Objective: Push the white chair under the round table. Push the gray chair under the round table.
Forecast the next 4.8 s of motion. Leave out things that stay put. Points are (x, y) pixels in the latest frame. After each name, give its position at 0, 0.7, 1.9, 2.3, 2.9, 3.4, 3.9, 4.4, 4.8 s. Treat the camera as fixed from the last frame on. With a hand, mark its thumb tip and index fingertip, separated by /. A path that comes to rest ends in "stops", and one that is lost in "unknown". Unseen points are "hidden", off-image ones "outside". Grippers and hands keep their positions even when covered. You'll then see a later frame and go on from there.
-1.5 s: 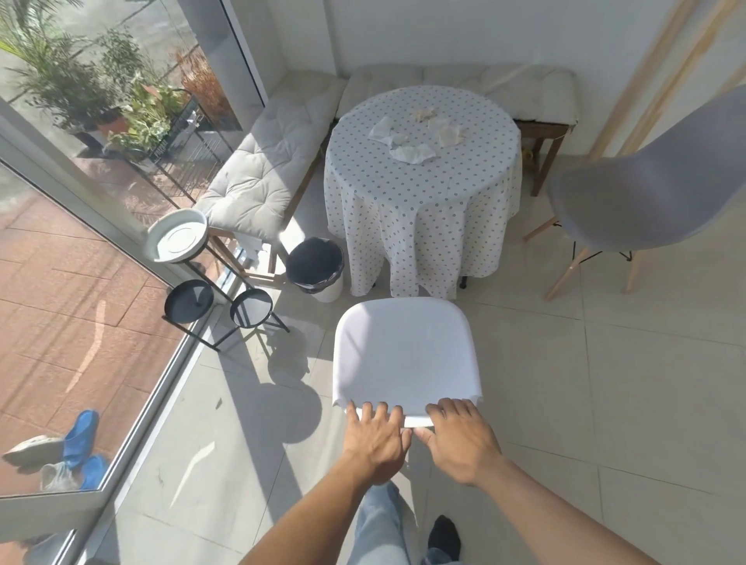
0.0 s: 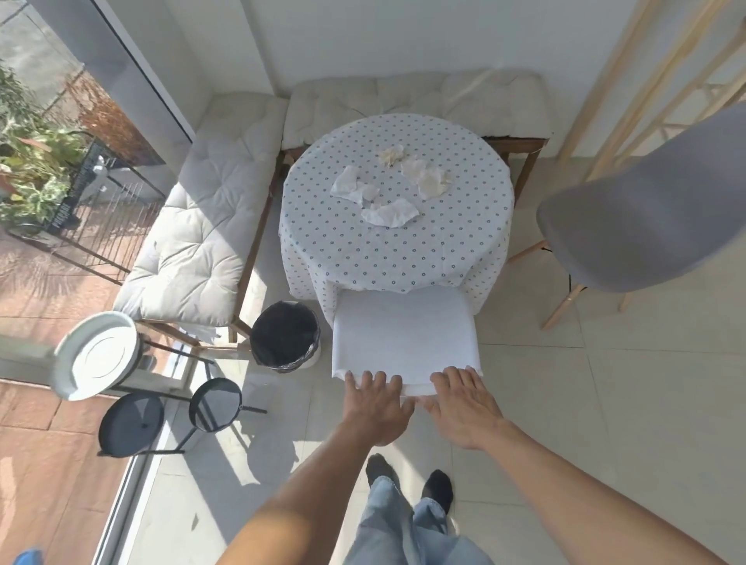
white chair: (406, 340) (398, 321) hidden hidden (434, 329) stops
left hand: (410, 396)/(390, 388) (400, 359)/(386, 345) outside/(729, 174) outside/(740, 131) (707, 103)/(667, 96) (737, 125)/(690, 131) outside outside outside
right hand: (424, 395)/(436, 382) (414, 358)/(427, 342) outside outside outside/(745, 69) outside/(713, 92) outside/(745, 109) outside outside

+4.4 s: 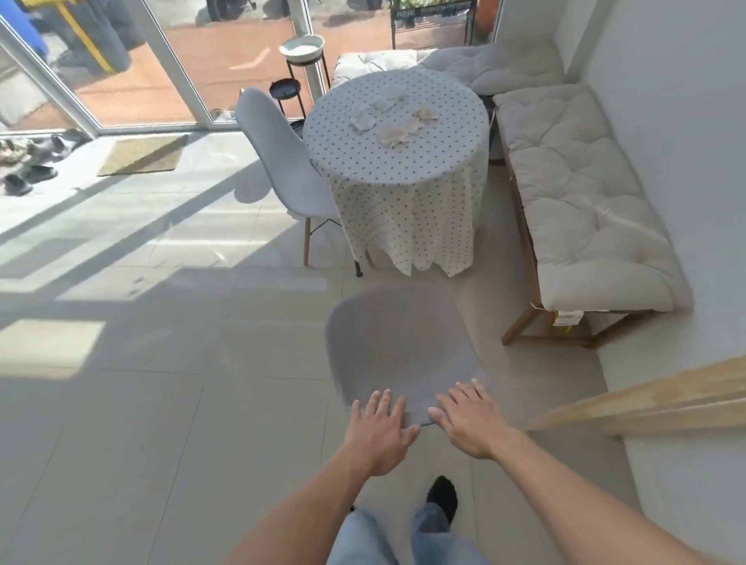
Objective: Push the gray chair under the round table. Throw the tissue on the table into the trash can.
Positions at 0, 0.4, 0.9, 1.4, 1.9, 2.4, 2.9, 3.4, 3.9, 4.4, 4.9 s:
gray chair: (402, 355) (405, 352) (405, 325) (411, 271) (416, 246) (415, 247) (413, 259) (413, 259) (413, 259) (413, 259) hidden
long white tissue: (362, 120) (362, 120) (362, 120) (362, 120) (362, 120) (362, 120) (362, 120) (362, 120) (362, 120) (365, 119) (367, 99)
left hand: (414, 424)/(399, 394) (426, 424)/(412, 407) (411, 376)/(401, 366) (401, 289)/(394, 287) (407, 243)/(402, 242) (402, 234)/(400, 230) (358, 169)/(360, 160) (316, 110)/(319, 101) (337, 97)/(338, 87) (367, 119)/(368, 107) (361, 96)/(368, 96)
right hand: (433, 409)/(440, 397) (439, 416)/(445, 401) (424, 370)/(440, 367) (414, 284)/(430, 288) (423, 238)/(436, 242) (420, 228)/(430, 229) (394, 165)/(411, 166) (355, 112)/(376, 113) (372, 96)/(391, 96) (379, 121)/(399, 111) (396, 128)/(390, 125)

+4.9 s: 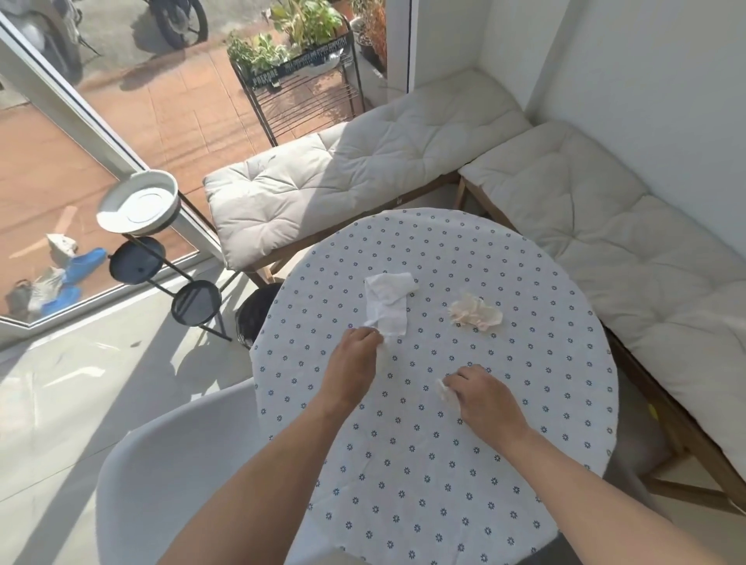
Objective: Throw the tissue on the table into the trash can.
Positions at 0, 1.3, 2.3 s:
long white tissue: (368, 338) (379, 325) (208, 289)
crumpled white tissue: (388, 302) (390, 318) (213, 281)
large stained tissue: (449, 391) (448, 331) (254, 292)
small beige crumpled tissue: (474, 313) (453, 324) (251, 286)
left hand: (364, 350)/(375, 341) (362, 330)/(375, 326) (189, 297)/(202, 291)
right hand: (468, 393)/(450, 386) (462, 334)/(451, 322) (259, 289)/(247, 282)

